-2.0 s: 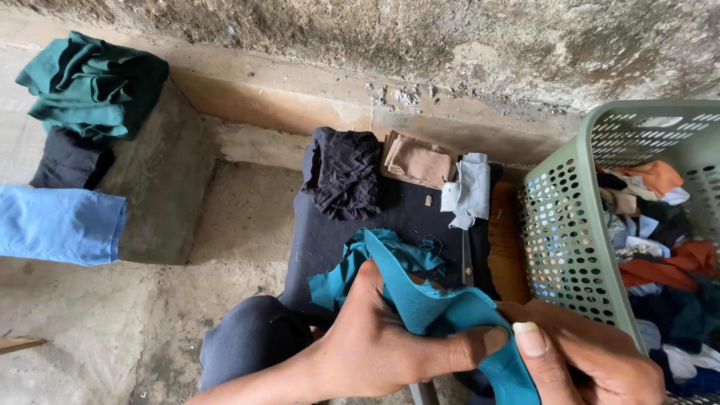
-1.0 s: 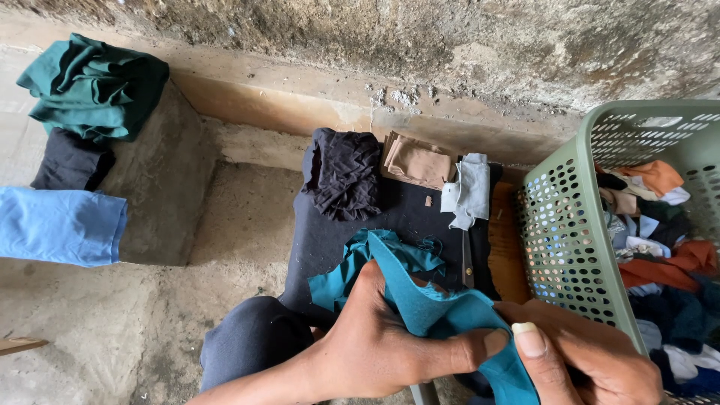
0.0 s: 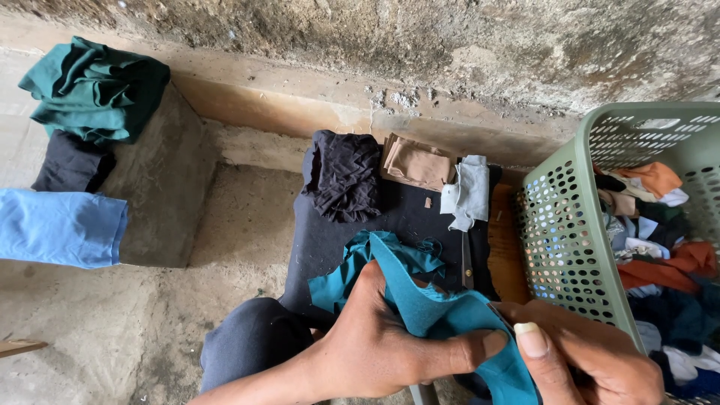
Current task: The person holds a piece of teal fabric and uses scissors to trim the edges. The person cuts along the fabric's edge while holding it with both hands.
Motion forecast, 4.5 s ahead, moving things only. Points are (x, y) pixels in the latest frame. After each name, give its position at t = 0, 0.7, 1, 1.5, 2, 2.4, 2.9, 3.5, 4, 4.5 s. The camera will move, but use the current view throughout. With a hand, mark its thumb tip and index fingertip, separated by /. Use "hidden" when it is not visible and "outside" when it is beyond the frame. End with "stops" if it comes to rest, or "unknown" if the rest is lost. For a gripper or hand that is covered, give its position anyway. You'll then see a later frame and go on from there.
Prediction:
teal fabric piece: (444, 313) (447, 315) (447, 315) (446, 315) (446, 315) (446, 314) (443, 279) (449, 280) (453, 288) (455, 286)
small thread snip scissors: (505, 321) hidden hidden hidden hidden (503, 318) (543, 338) (552, 337) (581, 325) (534, 319)
left hand: (504, 334)/(487, 338) (509, 341)/(455, 346) (509, 339)/(448, 347) (508, 344)/(465, 347) (508, 338)/(455, 348) (509, 344)/(466, 347) (486, 309)/(440, 340) (481, 296)/(485, 312) (487, 309)/(500, 300) (484, 304)/(487, 305)
right hand: (519, 318)/(492, 307) (514, 316)/(488, 315) (516, 318)/(491, 317) (514, 318)/(486, 313) (514, 319)/(488, 315) (515, 312)/(492, 312) (502, 327)/(505, 334) (511, 347)/(523, 330) (534, 301)/(530, 301) (554, 317)/(506, 293)

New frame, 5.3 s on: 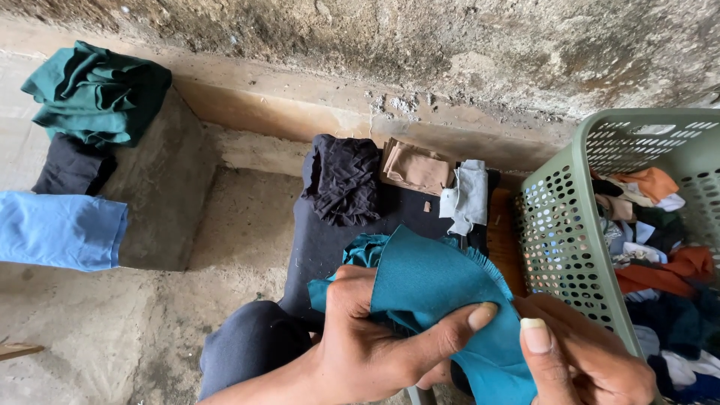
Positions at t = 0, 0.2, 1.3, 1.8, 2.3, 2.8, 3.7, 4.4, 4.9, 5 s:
teal fabric piece: (450, 290) (448, 290) (450, 291) (451, 292) (455, 296) (456, 297) (458, 299) (461, 303) stops
left hand: (489, 310)/(426, 358) (487, 307)/(428, 352) (486, 313)/(451, 345) (488, 315)/(453, 343) (497, 320)/(442, 359) (500, 321)/(448, 359) (499, 325)/(455, 356) (503, 331)/(475, 341) stops
right hand: (532, 316)/(511, 313) (532, 315)/(510, 312) (532, 316)/(512, 309) (533, 318)/(513, 313) (531, 316)/(508, 326) (536, 319)/(514, 314) (537, 322)/(508, 323) (542, 326)/(528, 312) stops

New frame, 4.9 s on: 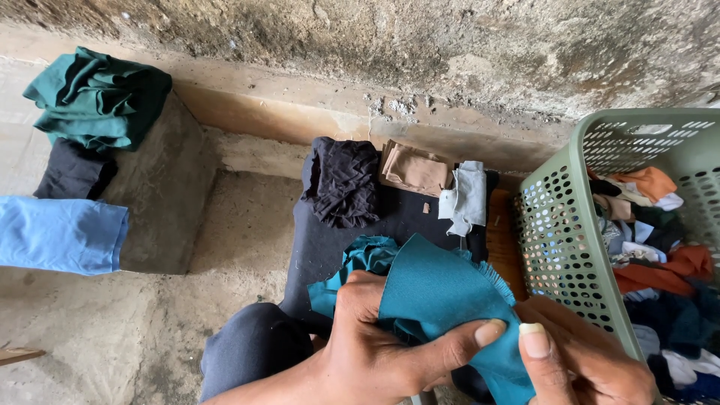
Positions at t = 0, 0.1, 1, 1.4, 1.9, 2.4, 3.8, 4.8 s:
left hand: (498, 330)/(468, 341) (498, 332)/(470, 339) (498, 330)/(458, 346) (498, 328)/(467, 342) (497, 326)/(448, 353) (499, 329)/(462, 346) (498, 330)/(463, 347) (500, 331)/(454, 354)

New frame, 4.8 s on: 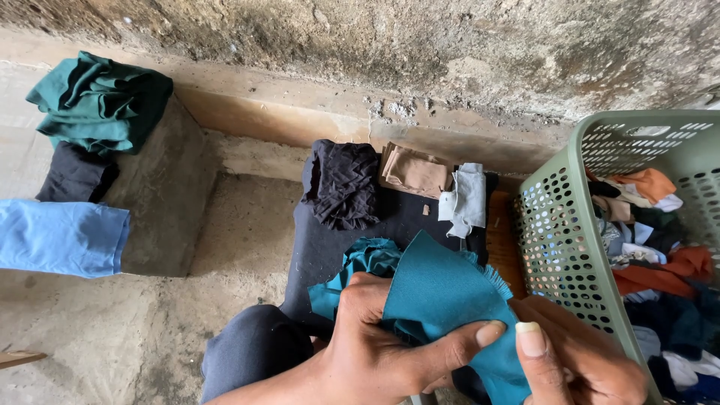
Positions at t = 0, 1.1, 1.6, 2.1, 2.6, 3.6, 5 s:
small thread snip scissors: hidden hidden hidden hidden hidden (541, 343) (513, 320)
left hand: (498, 329)/(452, 353) (499, 333)/(459, 350) (500, 337)/(483, 341) (499, 339)/(493, 330) (500, 339)/(486, 340) (475, 311)/(474, 308) (484, 310)/(431, 358)
right hand: (532, 322)/(518, 307) (529, 324)/(513, 310) (532, 323)/(505, 327) (533, 325)/(513, 317) (531, 321)/(507, 331) (498, 322)/(525, 371) (527, 318)/(514, 312)

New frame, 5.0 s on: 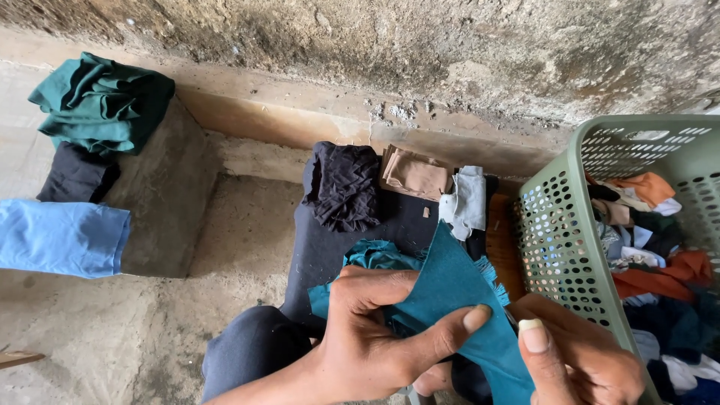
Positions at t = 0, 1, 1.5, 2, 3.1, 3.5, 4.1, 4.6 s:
left hand: (486, 312)/(434, 360) (488, 309)/(418, 366) (488, 308)/(421, 365) (488, 310)/(422, 363) (489, 308)/(419, 368) (490, 308)/(420, 366) (488, 310)/(422, 363) (492, 310)/(428, 365)
right hand: (528, 321)/(514, 315) (524, 318)/(501, 328) (527, 316)/(505, 317) (525, 315)/(502, 319) (525, 313)/(508, 332) (528, 315)/(502, 315) (526, 314)/(506, 323) (526, 314)/(500, 322)

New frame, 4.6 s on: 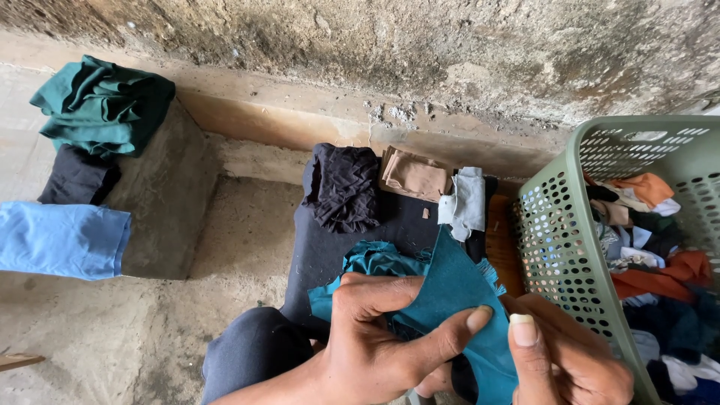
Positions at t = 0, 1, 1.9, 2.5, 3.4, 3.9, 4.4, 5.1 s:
teal fabric piece: (462, 298) (465, 299) (470, 307) (471, 309) (471, 306) (469, 326) (484, 349) (473, 328)
small thread snip scissors: hidden hidden hidden hidden (515, 324) (539, 352) (552, 341) (536, 331)
left hand: (488, 309)/(425, 364) (490, 315)/(425, 364) (497, 320)/(446, 355) (498, 321)/(444, 367) (497, 320)/(441, 355) (465, 294)/(442, 330) (487, 320)/(502, 301) (464, 287)/(457, 310)
right hand: (523, 313)/(497, 322) (529, 318)/(508, 314) (525, 316)/(505, 322) (530, 321)/(492, 335) (535, 326)/(488, 336) (498, 323)/(502, 341) (503, 322)/(508, 328) (520, 323)/(562, 319)

